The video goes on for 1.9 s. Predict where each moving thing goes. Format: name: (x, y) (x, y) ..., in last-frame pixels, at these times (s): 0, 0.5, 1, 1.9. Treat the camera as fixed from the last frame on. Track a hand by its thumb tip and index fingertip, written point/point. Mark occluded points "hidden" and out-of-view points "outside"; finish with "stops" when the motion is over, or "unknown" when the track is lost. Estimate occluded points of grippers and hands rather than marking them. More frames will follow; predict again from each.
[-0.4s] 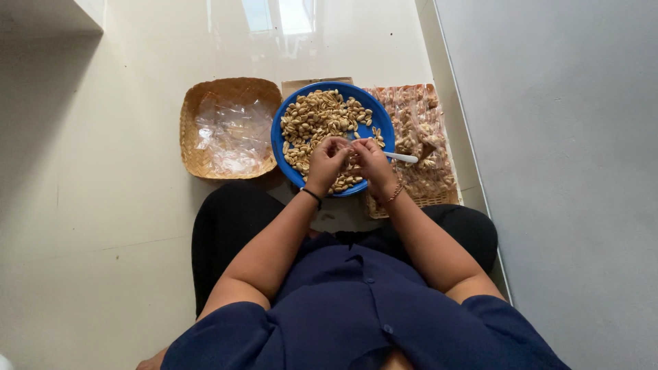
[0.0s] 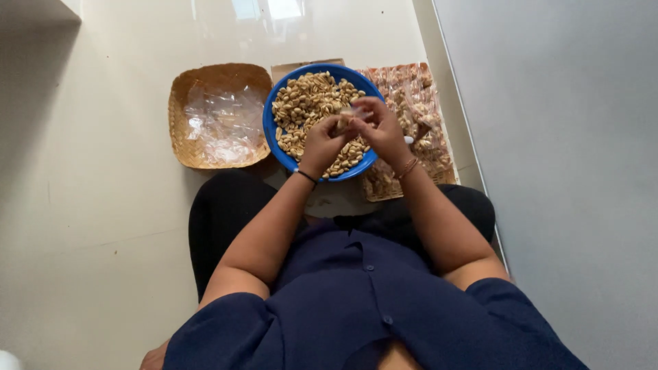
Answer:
small clear packet of peanuts: (347, 121) (382, 109) (424, 143) (422, 143)
left hand: (357, 131)/(351, 122) (377, 127)/(368, 93) (241, 124)/(226, 115) (238, 124)/(242, 121)
right hand: (349, 120)/(354, 101) (387, 103)/(394, 99) (422, 143)/(427, 141) (423, 137)/(423, 135)

